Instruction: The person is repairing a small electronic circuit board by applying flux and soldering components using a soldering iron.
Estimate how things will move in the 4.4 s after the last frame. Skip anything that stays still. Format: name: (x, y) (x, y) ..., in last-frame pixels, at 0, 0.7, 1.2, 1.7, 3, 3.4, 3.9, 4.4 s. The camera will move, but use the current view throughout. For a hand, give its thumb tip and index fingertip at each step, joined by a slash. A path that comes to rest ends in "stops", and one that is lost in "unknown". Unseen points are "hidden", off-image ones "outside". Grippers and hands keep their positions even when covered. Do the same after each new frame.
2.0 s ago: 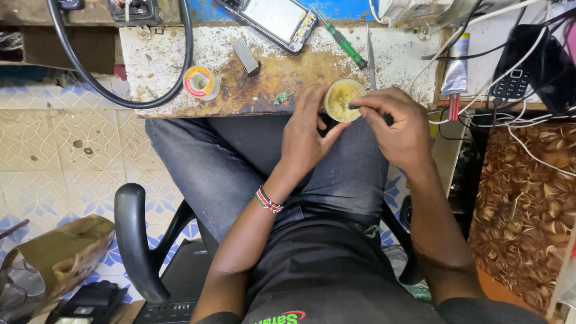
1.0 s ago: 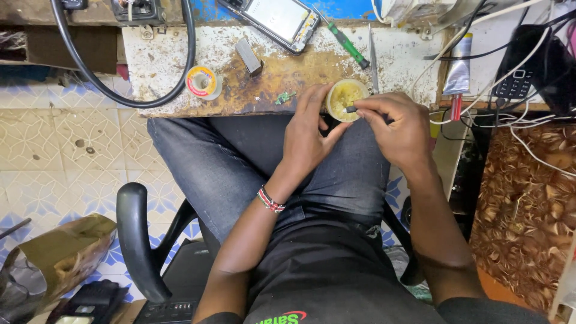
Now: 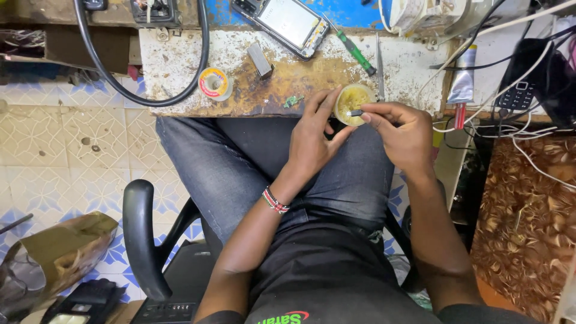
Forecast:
small black plug with metal USB connector: (356, 112) (340, 134) (310, 156) (318, 171) (309, 173) (309, 170) (248, 152) (223, 160)
round tub of yellow flux: (356, 104) (365, 90) stops
left hand: (354, 127)/(338, 85) (335, 150)/(336, 134) (303, 171)/(309, 152) (311, 180)/(305, 166) (297, 179)/(290, 168) (298, 177)/(291, 162) (251, 159)/(254, 144) (226, 175)/(223, 158)
right hand: (363, 114)/(365, 103) (351, 143)/(354, 132) (320, 164)/(325, 147) (323, 181)/(331, 166) (321, 178)/(324, 167) (320, 176)/(322, 164) (286, 129)/(282, 121) (203, 111)/(201, 77)

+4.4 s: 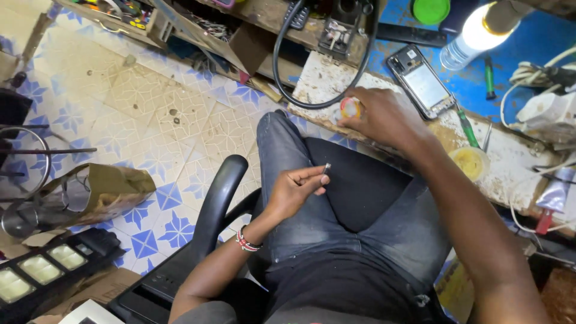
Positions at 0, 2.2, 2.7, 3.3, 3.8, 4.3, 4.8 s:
small black plug with metal USB connector: (326, 167) (332, 146) (333, 138) stops
soldering iron: hidden (475, 216) (403, 152) (394, 151) stops
left hand: (324, 180)/(324, 166) (329, 148)/(324, 146) (331, 139)/(324, 141) stops
right hand: (338, 123)/(346, 100) (472, 221)/(501, 218) (413, 143)/(412, 155) (403, 142)/(403, 152) stops

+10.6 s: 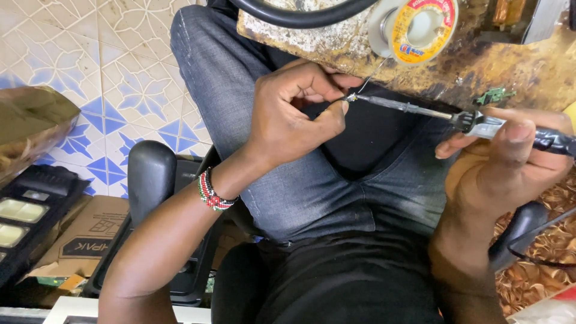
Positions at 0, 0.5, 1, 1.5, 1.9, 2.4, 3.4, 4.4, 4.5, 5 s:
small black plug with metal USB connector: (350, 98) (350, 98) (350, 99) (349, 99) (349, 98) (350, 97) (396, 151) (434, 121) (424, 121) (442, 146)
soldering iron: (473, 123) (473, 123) (472, 124) (471, 123) (471, 123) (472, 123) outside (552, 99) (552, 102) outside
small green circuit board: (493, 95) (493, 95) (493, 95) (493, 95) (493, 95) (493, 95) (493, 95) (482, 102) (496, 97) (504, 104)
left hand: (344, 100)/(332, 109) (343, 100)/(333, 109) (344, 99)/(330, 111) (343, 101)/(332, 109) (344, 100)/(332, 109) (342, 100)/(331, 109) (388, 157)/(386, 152) (460, 131)/(438, 139) (450, 131)/(432, 138) (479, 125)/(449, 143)
right hand: (520, 124)/(490, 118) (519, 122)/(493, 116) (517, 123)/(496, 114) (517, 125)/(488, 117) (518, 124)/(489, 117) (515, 125)/(491, 115) outside (474, 108)/(502, 115) (479, 111)/(505, 120) (529, 114)/(562, 127)

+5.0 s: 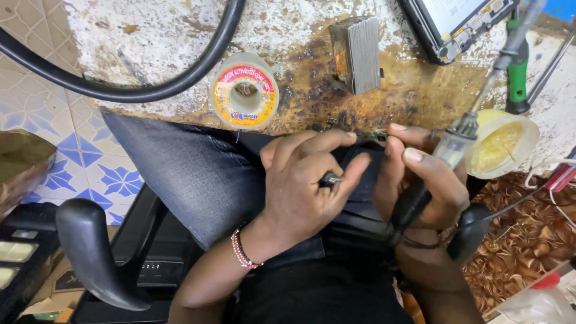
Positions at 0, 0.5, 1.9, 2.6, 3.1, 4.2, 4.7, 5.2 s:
small black plug with metal USB connector: (330, 180) (323, 172) (350, 138) (350, 136) (348, 136) (348, 138) (349, 141) (350, 145)
soldering iron: (460, 135) (431, 138) (420, 130) (421, 126) (421, 126) (429, 133) (510, 202) (476, 195)
small green circuit board: (376, 137) (362, 126) (361, 133) (360, 129) (359, 128) (362, 131) (360, 137) (360, 137)
left hand: (364, 156)/(336, 177) (344, 189)/(336, 183) (353, 152)/(358, 160) (353, 148)/(355, 163) (350, 147)/(354, 163) (348, 145)/(350, 160) (349, 149)/(348, 169) (347, 152)/(334, 179)
right hand: (394, 148)/(414, 164) (381, 146)/(387, 154) (367, 144)/(380, 151) (367, 140)/(381, 150) (366, 139)/(380, 150) (383, 160)/(390, 155) (548, 205)/(524, 243) (485, 180)/(490, 198)

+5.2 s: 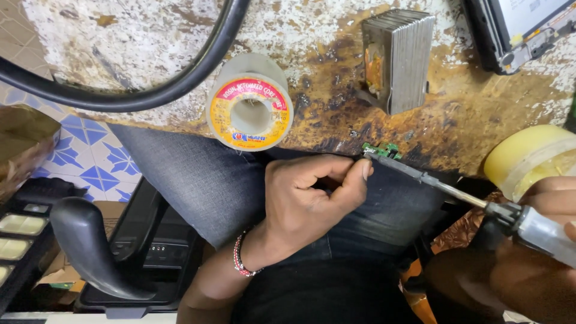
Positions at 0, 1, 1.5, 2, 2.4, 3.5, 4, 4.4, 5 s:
small black plug with metal USB connector: (368, 155) (368, 155) (368, 155) (367, 157) (367, 156) (371, 159) (373, 159) (369, 162) (353, 160)
soldering iron: (511, 219) (520, 218) (512, 213) (509, 215) (525, 226) (496, 234) (518, 244) (534, 252) (316, 247)
left hand: (364, 164)/(346, 193) (365, 163)/(349, 193) (365, 164)/(345, 195) (364, 166)/(346, 196) (364, 166)/(341, 198) (369, 170)/(352, 196) (368, 168)/(352, 196) (367, 172)/(346, 200) (354, 171)/(317, 206)
right hand: (527, 206)/(526, 223) (564, 223)/(526, 228) (561, 233)/(541, 225) (561, 245)/(554, 225) (566, 227)/(538, 237) (542, 283)/(540, 245) unknown

